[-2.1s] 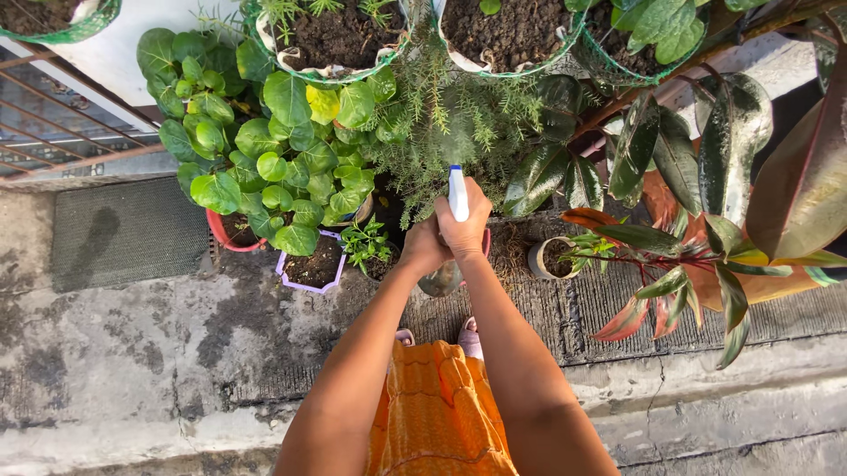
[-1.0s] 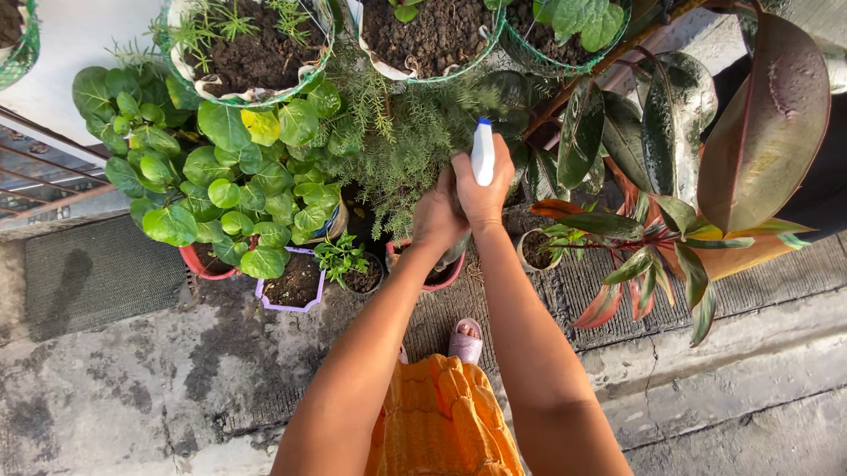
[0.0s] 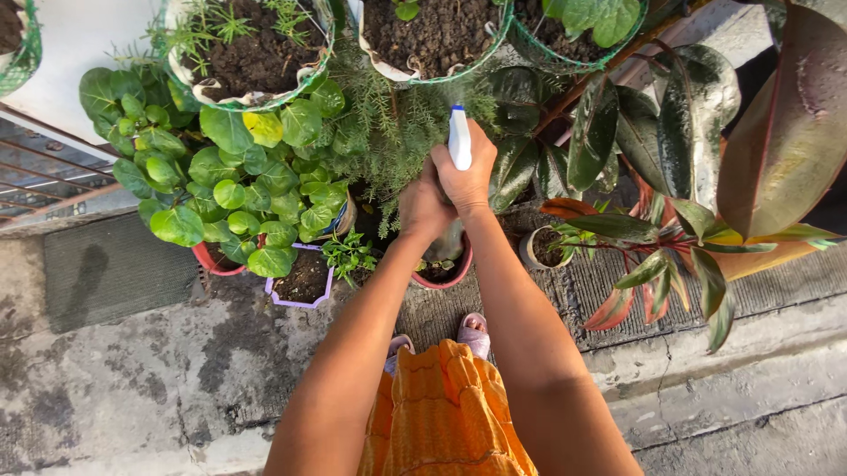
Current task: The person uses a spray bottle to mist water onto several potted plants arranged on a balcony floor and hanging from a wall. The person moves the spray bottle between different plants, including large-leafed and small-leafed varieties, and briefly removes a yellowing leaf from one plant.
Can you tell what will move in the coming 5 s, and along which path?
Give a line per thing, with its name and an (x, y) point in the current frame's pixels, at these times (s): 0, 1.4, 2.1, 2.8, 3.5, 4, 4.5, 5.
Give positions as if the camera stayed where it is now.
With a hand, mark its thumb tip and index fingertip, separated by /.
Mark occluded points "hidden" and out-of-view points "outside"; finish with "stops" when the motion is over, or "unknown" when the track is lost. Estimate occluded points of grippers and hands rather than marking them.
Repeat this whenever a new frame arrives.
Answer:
spray bottle with white head and blue nozzle: (458, 159) (458, 201) (455, 218) (439, 237) (422, 243) (396, 256) (394, 265) (400, 272)
left hand: (464, 202)/(436, 154) (463, 239)/(449, 197) (455, 255)/(443, 215) (448, 272)/(430, 236) (432, 266)/(417, 249) (415, 273)/(405, 263) (407, 286)/(397, 274) (414, 289)/(404, 277)
right hand: (438, 144)/(452, 140) (441, 185)/(458, 185) (442, 201)/(454, 203) (424, 224)/(434, 225) (403, 229)/(417, 234) (376, 251)/(388, 247) (374, 263)/(384, 258) (382, 268)/(391, 262)

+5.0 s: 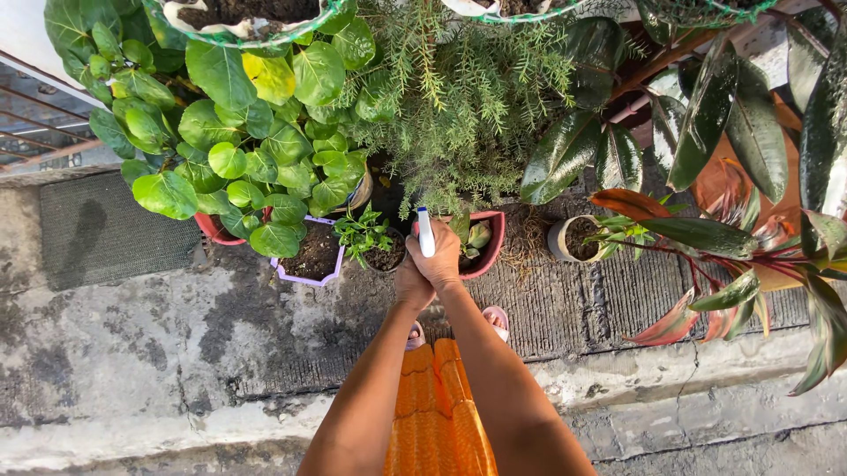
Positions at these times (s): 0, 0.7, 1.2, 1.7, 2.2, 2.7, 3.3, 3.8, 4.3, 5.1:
spray bottle with white head and blue nozzle: (427, 245) (444, 253) (471, 237) (485, 227) (528, 249) (570, 260) (571, 263) (552, 264) (509, 262) (464, 243)
left hand: (441, 265)/(430, 250) (451, 274)/(444, 265) (473, 256)/(467, 242) (487, 245)/(478, 230) (522, 261)/(509, 235) (556, 273)/(548, 252) (555, 276)/(546, 250) (541, 279)/(527, 262) (501, 257)/(509, 251) (476, 253)/(468, 237)
right hand: (408, 239)/(419, 233) (423, 244)/(438, 240) (447, 226)/(475, 215) (469, 206)/(493, 209) (516, 229)/(539, 224) (572, 245)/(580, 246) (573, 245)/(586, 250) (555, 248)/(572, 249) (499, 254)/(514, 245) (445, 234)/(459, 233)

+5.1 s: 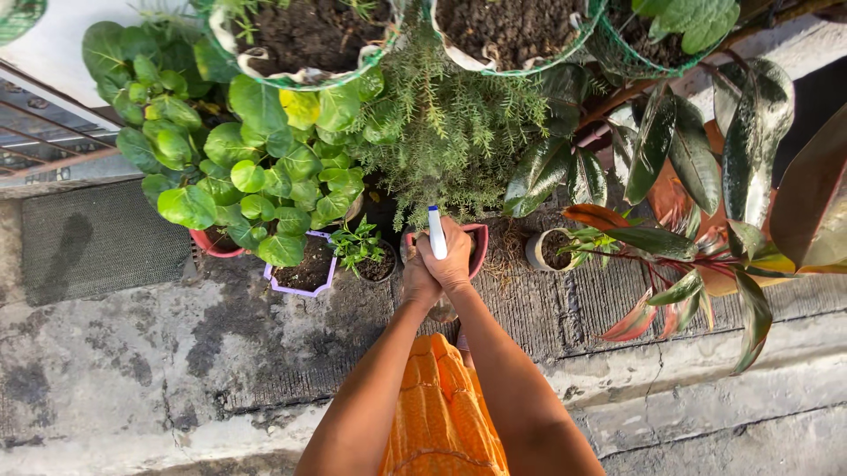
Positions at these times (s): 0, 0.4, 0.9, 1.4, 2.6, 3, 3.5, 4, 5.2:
spray bottle with white head and blue nozzle: (439, 246) (434, 241) (399, 235) (369, 211) (465, 271) (534, 294) (563, 309) (454, 275) (291, 217)
left hand: (450, 255)/(444, 241) (448, 257)/(433, 242) (372, 195)/(370, 179) (357, 155)/(346, 130) (448, 241)/(452, 237) (528, 250)/(532, 249) (556, 264)/(576, 256) (434, 242)/(438, 223) (302, 205)/(309, 188)
right hand: (422, 236)/(434, 235) (415, 234)/(428, 232) (379, 225)/(390, 215) (344, 203)/(355, 189) (450, 263)/(458, 251) (527, 281)/(537, 261) (559, 290)/(575, 282) (447, 273)/(449, 253) (240, 205)/(276, 193)

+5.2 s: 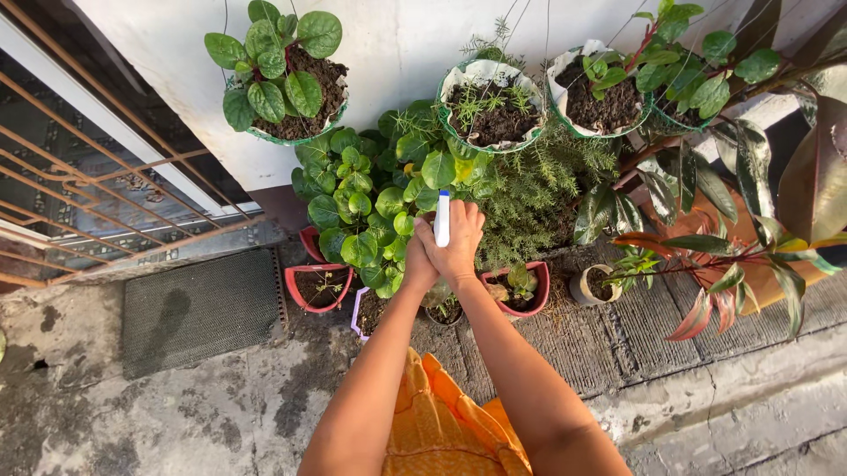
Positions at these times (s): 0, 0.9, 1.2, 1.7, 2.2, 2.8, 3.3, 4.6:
spray bottle with white head and blue nozzle: (442, 234) (437, 228) (431, 227) (387, 238) (370, 250) (375, 263) (373, 259) (379, 286)
left hand: (445, 226)/(444, 215) (439, 220)/(437, 221) (435, 225)/(434, 223) (391, 229)/(391, 231) (377, 242)/(375, 237) (381, 257)/(379, 258) (376, 251)/(373, 247) (380, 279)/(380, 279)
right hand: (416, 223)/(442, 214) (411, 212)/(433, 214) (406, 214)/(427, 214) (361, 233)/(378, 221) (341, 250)/(357, 239) (349, 265)/(360, 246) (346, 258)/(360, 245) (352, 287)/(363, 275)

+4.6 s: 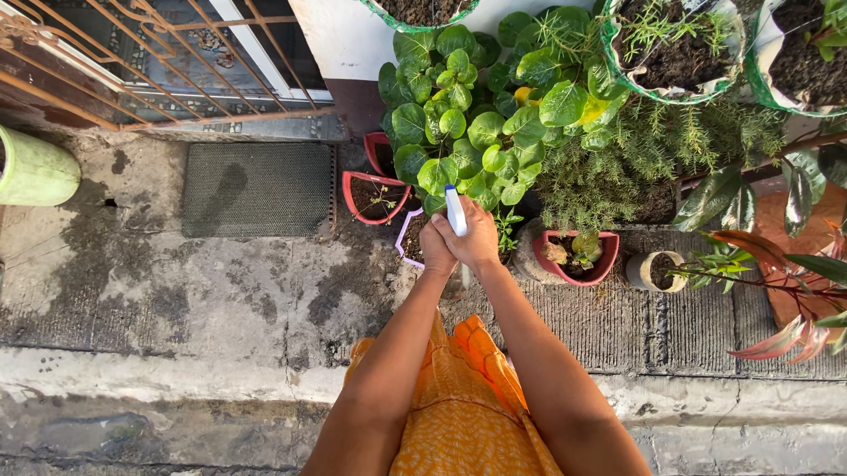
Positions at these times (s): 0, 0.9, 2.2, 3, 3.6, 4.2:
spray bottle with white head and blue nozzle: (458, 225) (467, 225) (467, 200) (465, 201) (478, 210) (511, 221)
left hand: (457, 217)/(457, 217) (473, 232)/(452, 204) (485, 237)/(472, 228) (482, 237)/(470, 229) (490, 247)/(474, 236) (520, 254)/(504, 239)
right hand: (434, 219)/(447, 208) (442, 216)/(461, 205) (454, 196)/(464, 191) (449, 199)/(458, 191) (462, 199)/(474, 197) (496, 211)/(507, 209)

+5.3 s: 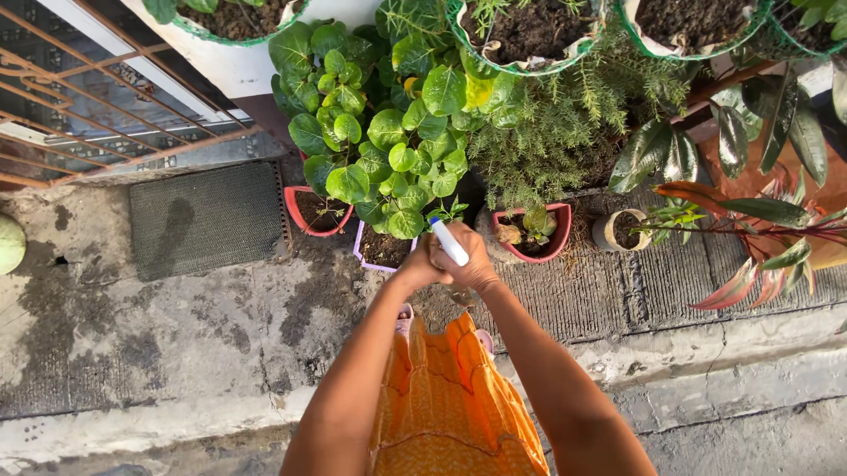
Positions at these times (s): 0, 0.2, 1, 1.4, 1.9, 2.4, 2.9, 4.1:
spray bottle with white head and blue nozzle: (453, 250) (433, 266) (438, 271) (412, 260) (433, 236) (464, 202) (472, 203) (497, 233)
left hand: (453, 279)/(441, 234) (408, 245)/(405, 226) (403, 249)/(402, 234) (453, 290)/(436, 260) (446, 253)/(436, 245) (465, 223)/(454, 203) (468, 224)/(462, 207) (495, 253)/(493, 240)
right hand: (437, 257)/(439, 246) (422, 272)/(425, 257) (426, 277)/(429, 255) (401, 265)/(407, 248) (412, 229)/(423, 218) (444, 187)/(461, 189) (451, 187)/(469, 184) (485, 219)/(499, 219)

